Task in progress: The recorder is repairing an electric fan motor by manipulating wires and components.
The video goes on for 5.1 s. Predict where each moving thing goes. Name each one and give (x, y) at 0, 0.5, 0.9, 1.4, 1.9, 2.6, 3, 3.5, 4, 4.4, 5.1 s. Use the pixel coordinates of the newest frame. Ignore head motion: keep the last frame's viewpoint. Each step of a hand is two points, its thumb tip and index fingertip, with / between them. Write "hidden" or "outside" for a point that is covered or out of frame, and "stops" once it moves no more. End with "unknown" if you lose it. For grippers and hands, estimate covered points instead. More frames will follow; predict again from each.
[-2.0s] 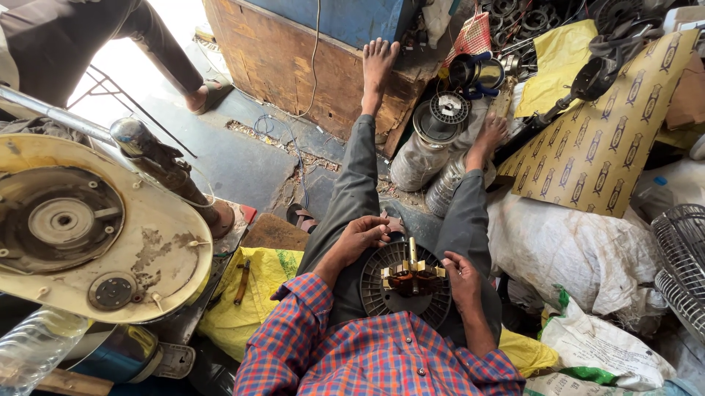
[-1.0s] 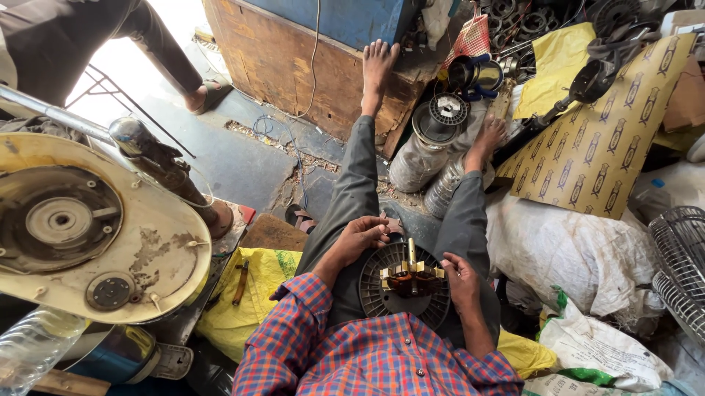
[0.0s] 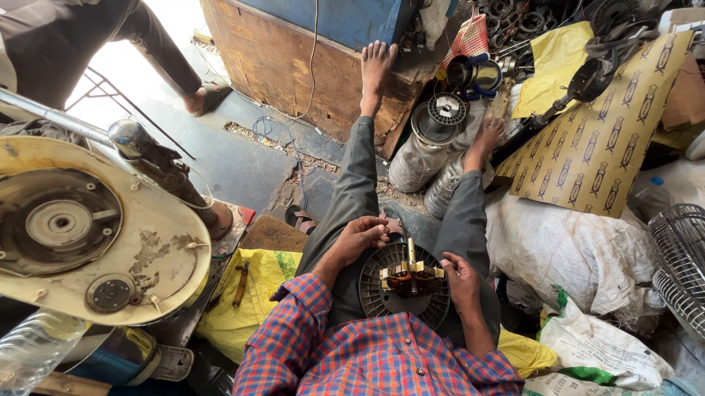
right hand: (443, 261)/(444, 253) (443, 261)/(443, 253) (443, 261)/(444, 252) (443, 261)/(443, 253) (443, 261)/(444, 253) (443, 262)/(444, 253) (443, 261)/(444, 253) (443, 261)/(444, 253) (588, 297)/(575, 242) (656, 327)/(623, 253) (453, 270)/(446, 254)

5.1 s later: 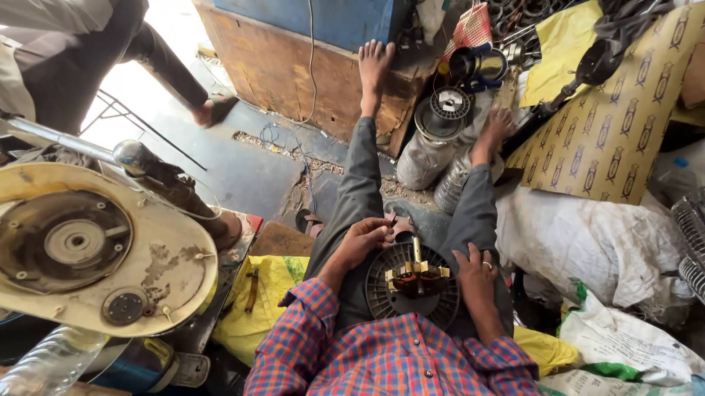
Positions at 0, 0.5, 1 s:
right hand: (463, 266)/(456, 250) (463, 264)/(455, 248) (437, 249)/(444, 238)

